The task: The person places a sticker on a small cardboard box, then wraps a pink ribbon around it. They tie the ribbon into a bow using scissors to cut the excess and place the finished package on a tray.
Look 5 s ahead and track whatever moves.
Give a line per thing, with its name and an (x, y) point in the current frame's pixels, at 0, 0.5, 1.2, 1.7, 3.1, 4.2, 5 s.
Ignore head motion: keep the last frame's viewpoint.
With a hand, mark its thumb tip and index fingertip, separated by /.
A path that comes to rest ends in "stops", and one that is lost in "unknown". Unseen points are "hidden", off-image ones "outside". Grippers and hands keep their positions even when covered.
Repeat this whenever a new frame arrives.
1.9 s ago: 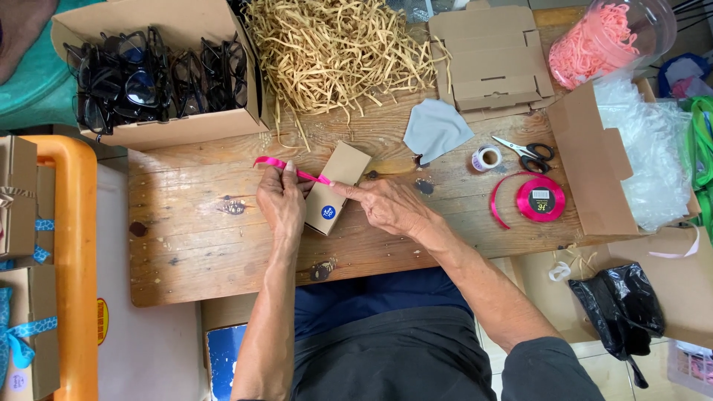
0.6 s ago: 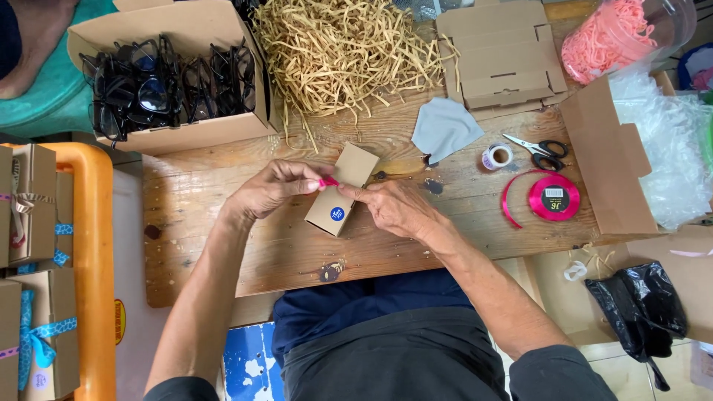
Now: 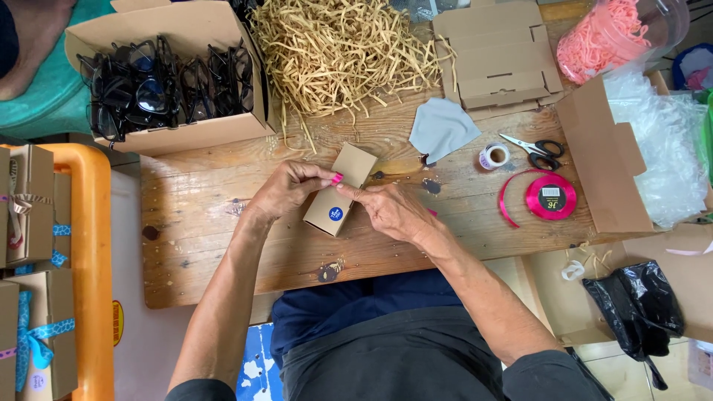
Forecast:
piece of pink ribbon: (336, 179) (332, 179) (355, 190) (342, 196) (335, 203) (319, 188) (315, 186)
left hand: (333, 185)/(342, 179) (331, 186)/(323, 168) (331, 185)/(324, 174) (328, 187)/(322, 173) (325, 187)/(318, 168) stops
right hand: (365, 202)/(338, 185) (365, 200)/(337, 181) (367, 193)/(355, 187) (337, 192)/(334, 196) (335, 191)/(328, 192) (338, 192)/(343, 193) (337, 178)/(330, 179)

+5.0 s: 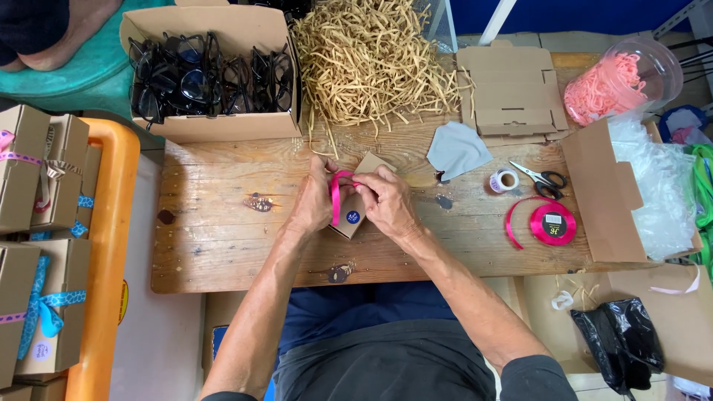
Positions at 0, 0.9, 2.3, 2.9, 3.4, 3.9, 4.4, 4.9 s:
piece of pink ribbon: (338, 189) (359, 171) (355, 191) (363, 190) (357, 192) (352, 188) (358, 192) (360, 197)
left hand: (354, 192)/(339, 171) (352, 191)/(339, 176) (361, 201)/(354, 192) (355, 198)/(350, 196) (350, 205)/(343, 199) (316, 199)/(310, 195) (334, 198)/(337, 194) (332, 209)/(333, 206)
right hand: (360, 184)/(353, 184) (356, 190)/(363, 203) (366, 192)/(361, 198) (361, 185)/(356, 182) (361, 192)/(360, 182) (375, 184)/(378, 180) (377, 180)/(389, 168) (383, 188)/(391, 180)

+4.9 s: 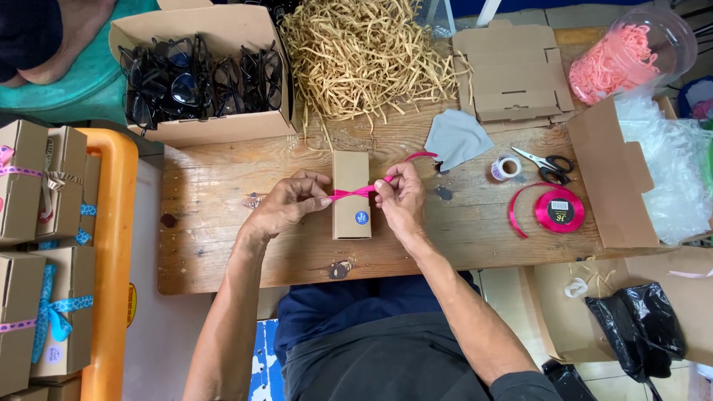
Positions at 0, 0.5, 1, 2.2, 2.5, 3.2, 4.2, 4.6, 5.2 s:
piece of pink ribbon: (356, 192) (355, 194) (360, 193) (347, 187) (348, 188) (357, 188) (359, 190) (352, 185) (339, 199)
left hand: (328, 205)/(329, 202) (325, 200)/(323, 201) (343, 190)/(342, 194) (339, 197)/(338, 177) (342, 198)/(338, 185) (346, 196)/(345, 187) (347, 196)/(343, 186) (348, 197)/(344, 186) (339, 199)/(344, 186)
right hand: (380, 180)/(388, 173) (375, 192)/(363, 195) (373, 187)/(377, 178) (346, 192)/(344, 183) (348, 186)/(347, 180) (385, 189)/(410, 160) (347, 204)/(357, 203) (355, 201)/(349, 200) (346, 202)/(340, 193)

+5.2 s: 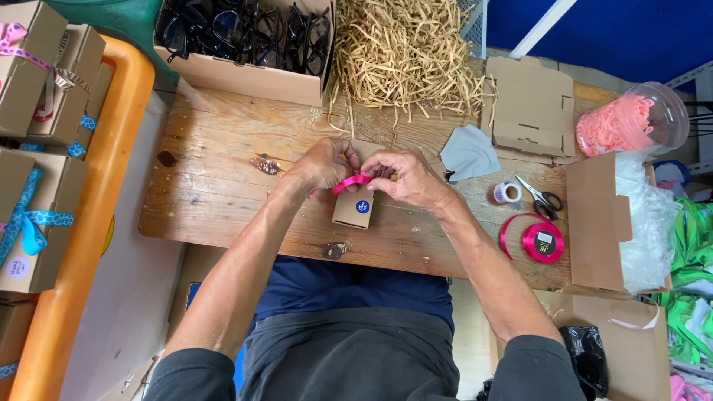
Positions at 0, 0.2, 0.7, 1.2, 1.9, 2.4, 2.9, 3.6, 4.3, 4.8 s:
piece of pink ribbon: (355, 180) (348, 186) (352, 177) (353, 177) (351, 177) (347, 174) (352, 182) (358, 199) (349, 175) (349, 175)
left hand: (353, 181)/(360, 170) (353, 179)/(356, 167) (356, 179)/(353, 159) stops
right hand: (365, 185)/(363, 174) (366, 183)/(362, 184) (363, 164)/(362, 158) (368, 166)/(365, 163) (366, 171)/(363, 171) (362, 171)/(360, 172) (362, 184)/(360, 181) (360, 187)/(366, 184) (363, 169)/(362, 173) (365, 174)/(361, 178)

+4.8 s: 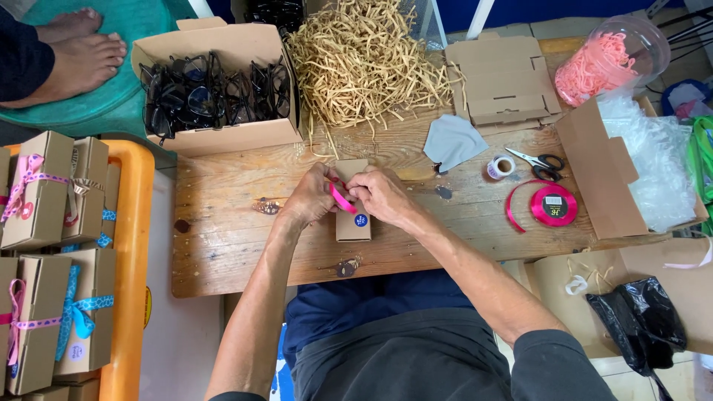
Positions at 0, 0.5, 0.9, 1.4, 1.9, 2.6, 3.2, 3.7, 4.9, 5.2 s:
piece of pink ribbon: (340, 197) (343, 183) (339, 181) (341, 183) (344, 189) (345, 194) (345, 197) (347, 193) (352, 195) (355, 197)
left hand: (349, 202)/(341, 183) (349, 197)/(336, 178) (348, 198)/(337, 181) (346, 194)/(338, 185) (347, 197)/(339, 189) (345, 201)/(336, 192) (338, 211)/(327, 194) (357, 205)/(336, 192) (347, 208)/(327, 193) (339, 208)/(330, 193)
right hand: (354, 192)/(351, 197) (353, 200)/(350, 203) (354, 194)/(354, 194) (354, 193)/(353, 196) (361, 204)/(357, 211) (363, 194)/(357, 198) (365, 197)/(360, 203) (365, 194)/(359, 200) (367, 197)/(364, 189) (371, 193)/(371, 186)

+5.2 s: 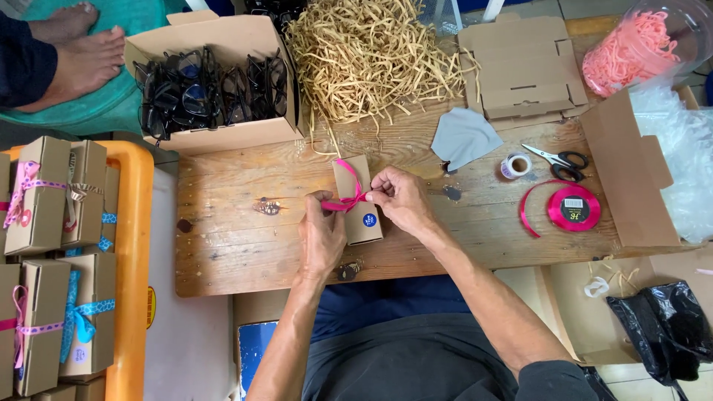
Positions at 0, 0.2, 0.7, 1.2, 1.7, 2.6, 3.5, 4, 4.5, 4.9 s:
small cardboard box with blue sticker: (358, 199) (358, 198) (364, 190) (366, 188) (377, 183) (372, 189) stops
piece of pink ribbon: (354, 199) (357, 197) (364, 186) (367, 187) (375, 182) (371, 190) stops
left hand: (338, 211)/(328, 196) (338, 212)/(333, 197) (347, 196)/(346, 185) (349, 203)/(332, 188) (356, 188)/(353, 179) (362, 199)/(348, 190) (353, 200)/(342, 193) (356, 199)/(342, 192) (355, 199)/(343, 191) (351, 193)/(337, 189)
right hand: (372, 195)/(372, 188) (377, 194)/(374, 189) (375, 184)/(380, 178) (383, 181)/(382, 174) (387, 180)/(382, 175) (385, 181)/(384, 176) (381, 183)/(383, 189) (379, 187)/(383, 190) (381, 184)/(384, 190) (383, 183)/(387, 189)

